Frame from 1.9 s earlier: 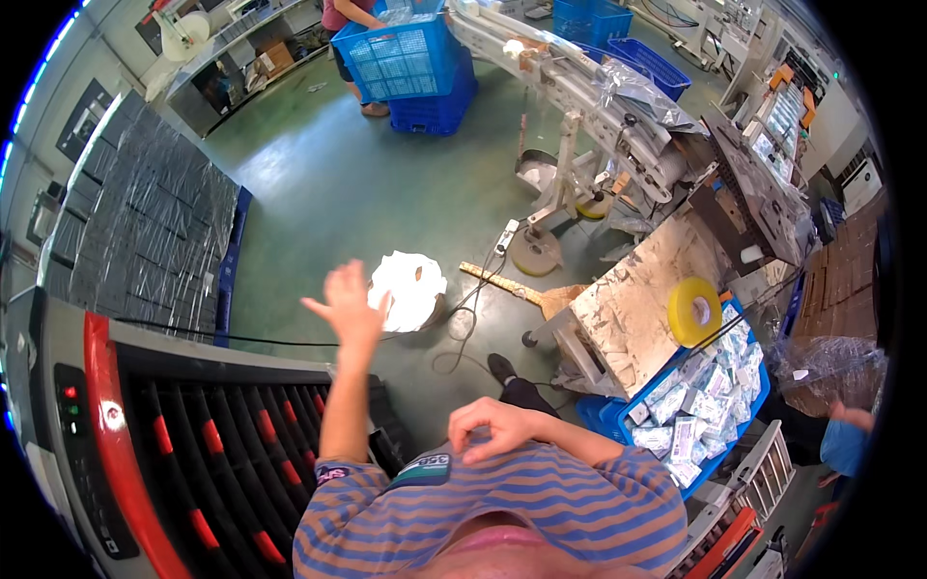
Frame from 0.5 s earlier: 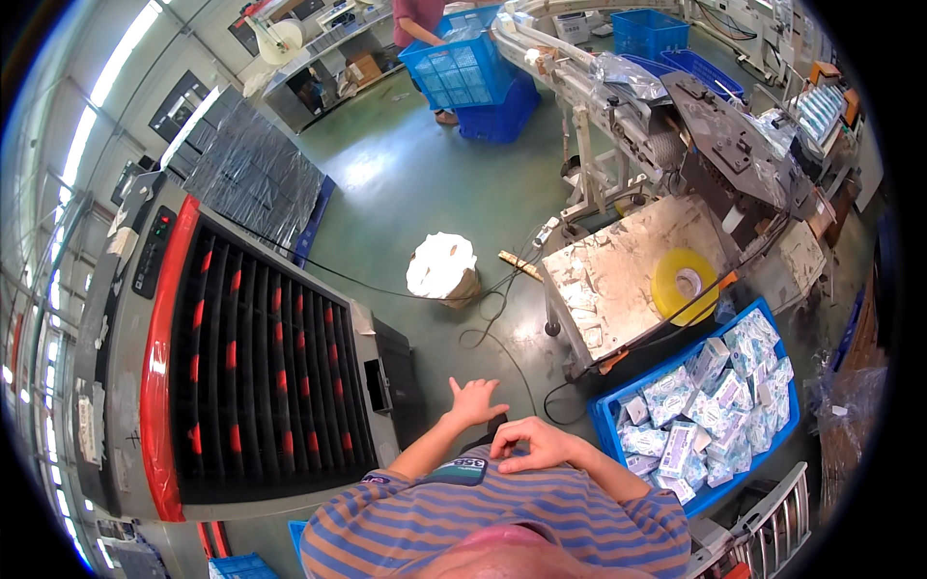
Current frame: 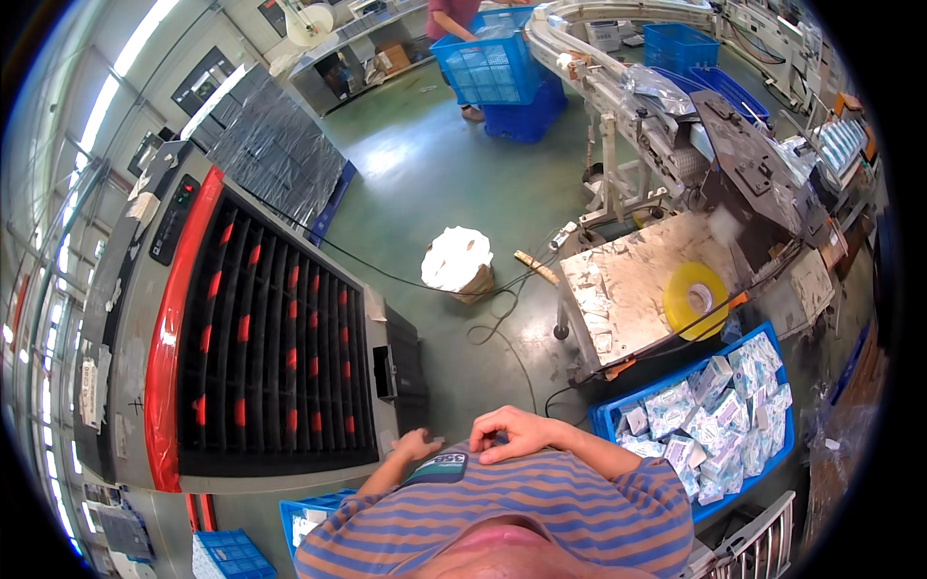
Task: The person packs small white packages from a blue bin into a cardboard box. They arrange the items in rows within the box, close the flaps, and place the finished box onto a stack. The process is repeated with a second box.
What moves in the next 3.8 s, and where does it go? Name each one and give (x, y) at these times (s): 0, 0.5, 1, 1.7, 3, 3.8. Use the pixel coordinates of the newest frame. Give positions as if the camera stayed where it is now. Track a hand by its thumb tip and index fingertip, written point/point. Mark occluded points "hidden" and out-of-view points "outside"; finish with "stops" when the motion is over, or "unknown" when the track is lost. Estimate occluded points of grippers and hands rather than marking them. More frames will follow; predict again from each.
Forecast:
left hand: (440, 445)/(425, 433) (383, 505)/(384, 512) (335, 492)/(343, 500) (402, 460)/(408, 468) (452, 453)/(441, 450) (460, 412)/(453, 408)
right hand: (483, 461)/(477, 450) (458, 456)/(428, 422) (345, 372)/(338, 343) (568, 436)/(569, 442) (579, 431)/(578, 432) (573, 453)/(572, 455)

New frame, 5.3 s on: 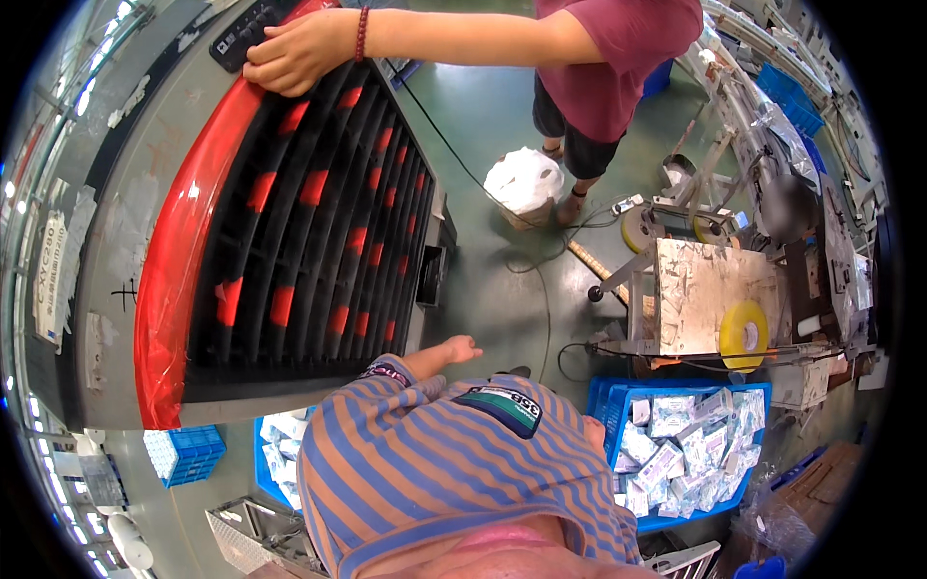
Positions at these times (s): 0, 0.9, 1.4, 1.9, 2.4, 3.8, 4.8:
light blue bin full of tissue packs: (685, 447) (685, 447) (685, 447) (685, 447) (685, 447) (685, 447) (605, 535)
left hand: (482, 354)/(472, 345) (484, 363)/(473, 353) (478, 352)/(465, 342) (467, 324)/(448, 308) (458, 326)/(436, 307) (576, 382)/(580, 370) (488, 453)/(494, 430)
right hand: (584, 415)/(583, 417) (581, 422)/(579, 423) (578, 428)/(578, 430) (577, 432)/(576, 433) (573, 427)/(572, 429) (492, 483)/(489, 482) (491, 503)/(488, 503)

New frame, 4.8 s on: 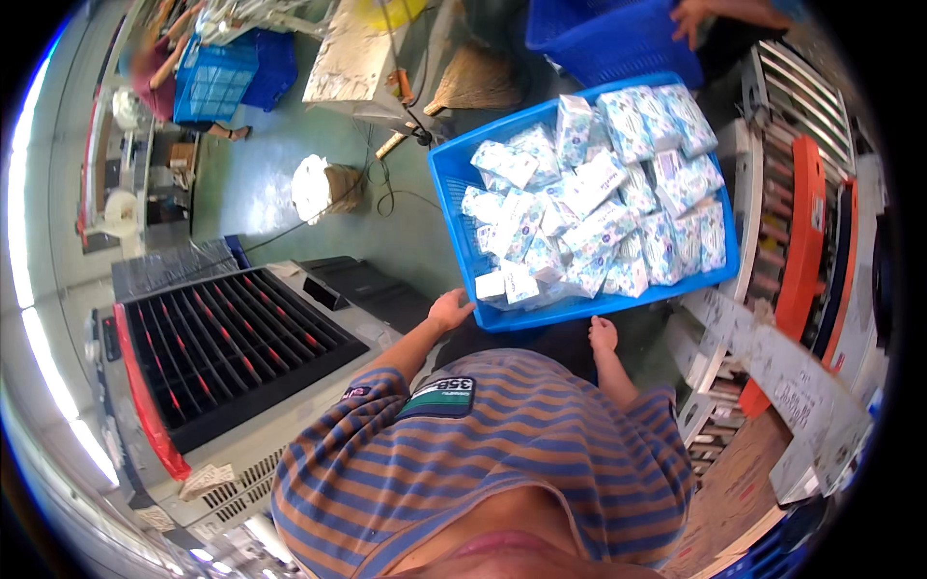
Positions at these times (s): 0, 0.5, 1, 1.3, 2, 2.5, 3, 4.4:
light blue bin full of tissue packs: (587, 203) (558, 201) (579, 196) (574, 196) (565, 212) (569, 200) (586, 199) (585, 213)
left hand: (475, 306)/(462, 290) (476, 304)/(458, 287) (481, 297)/(475, 289) (480, 289)/(479, 285) (468, 281)/(466, 279) (435, 262)/(435, 259) (503, 276)/(481, 255) (584, 320)/(559, 316)
right hand: (594, 317)/(596, 320) (600, 327)/(604, 340) (611, 314)/(619, 322) (611, 307)/(619, 311) (613, 300)/(615, 299) (564, 293)/(567, 293) (599, 291)/(589, 289) (744, 266)/(739, 266)

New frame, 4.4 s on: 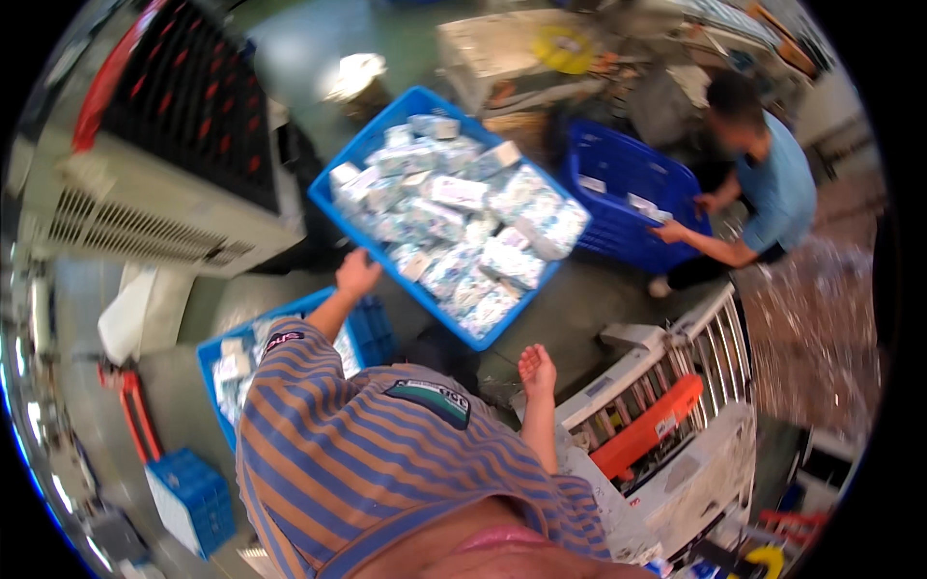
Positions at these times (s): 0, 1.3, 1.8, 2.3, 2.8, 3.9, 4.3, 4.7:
light blue bin full of tissue packs: (449, 217) (708, 102) stops
left hand: (380, 267)/(367, 252) (220, 193)/(183, 222) (418, 198)/(393, 174) (541, 270)/(529, 260) (630, 189)/(622, 188) (699, 156)/(686, 155) (729, 109)/(720, 101) (732, 117)/(721, 112)
right hand: (541, 348)/(536, 347) (487, 346)/(485, 349) (551, 361)/(548, 364) (595, 374)/(587, 373) (685, 263)/(679, 267) (755, 172)/(751, 176) (752, 124)/(749, 126) (750, 128)/(747, 131)

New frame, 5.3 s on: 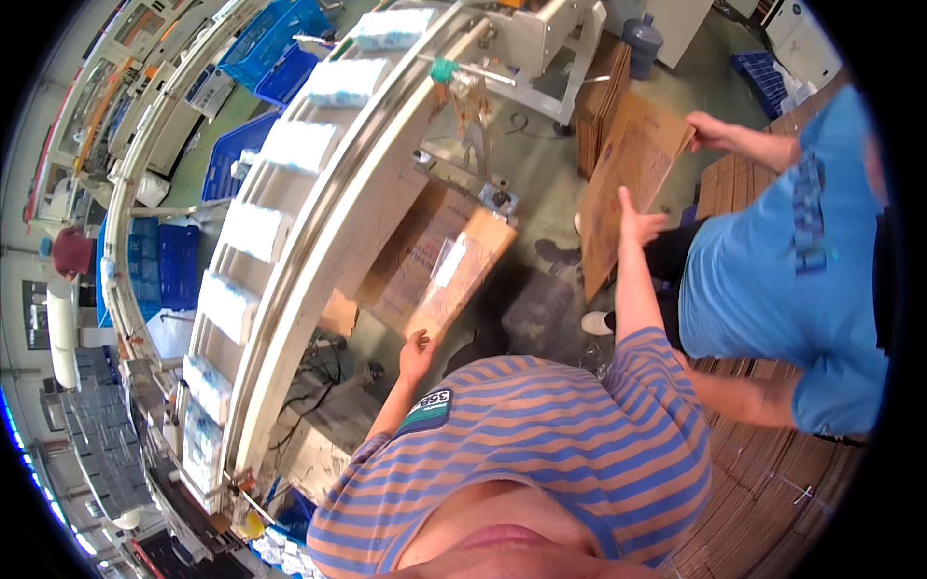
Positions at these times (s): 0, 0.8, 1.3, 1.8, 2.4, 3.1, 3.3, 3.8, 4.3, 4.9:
brown cardboard box: (632, 181) (688, 91) (700, 42) (633, 29) (523, 53) (555, 56) (552, 55) (579, 66) (574, 80) (539, 101)
left hand: (435, 339)/(424, 330) (549, 185)/(505, 152) (624, 89)/(572, 37) (574, 95)/(557, 89) (505, 76)/(484, 47) (554, 99)/(543, 97) (516, 66)/(493, 55) (506, 99)/(472, 99) (536, 140)/(528, 160) (593, 28)/(579, 39)
right hand: (620, 194)/(664, 220) (734, 126)/(733, 119) (765, 72)/(759, 67) (663, 11)/(653, 2) (517, 7)/outside (625, 66)/(599, 69) (569, 69)/(547, 57) (578, 45)/(562, 31) (595, 34)/(581, 35) (556, 49)/(551, 68)

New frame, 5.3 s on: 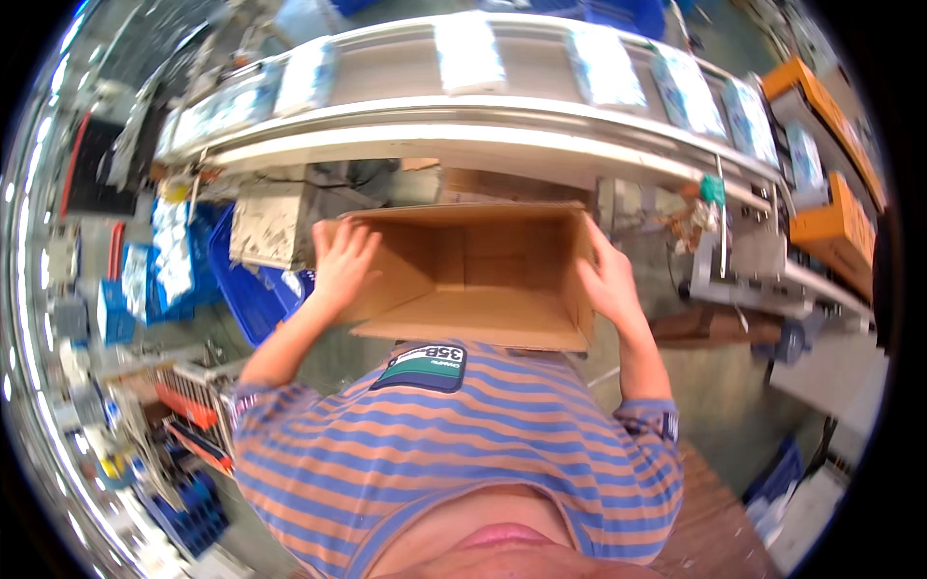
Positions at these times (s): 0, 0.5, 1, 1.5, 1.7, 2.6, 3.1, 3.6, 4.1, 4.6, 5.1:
brown cardboard box: (471, 272) (472, 215) (470, 206) stops
row of white and blue tissue packs: hidden hidden (429, 58) (420, 44) (458, 53) (503, 48) (496, 58) (496, 59) (494, 51) (457, 243) (452, 210)
left hand: (374, 270)/(371, 232) (381, 220)/(371, 180) (422, 91)/(383, 49) (410, 57)/(398, 54) (437, 68)/(411, 45) (434, 62)/(414, 45) (414, 61)/(399, 51) (425, 56)/(413, 49) (425, 41)/(409, 30) (401, 217)/(392, 201) (427, 161)/(425, 159)
right hand: (586, 256)/(589, 212) (613, 220)/(611, 219) (571, 116)/(598, 95) (429, 76)/(463, 44) (494, 64)/(532, 47) (565, 76)/(599, 60) (605, 82)/(641, 102) (605, 65)/(637, 73) (548, 43)/(581, 39) (514, 228)/(549, 231) (478, 174)/(481, 176)

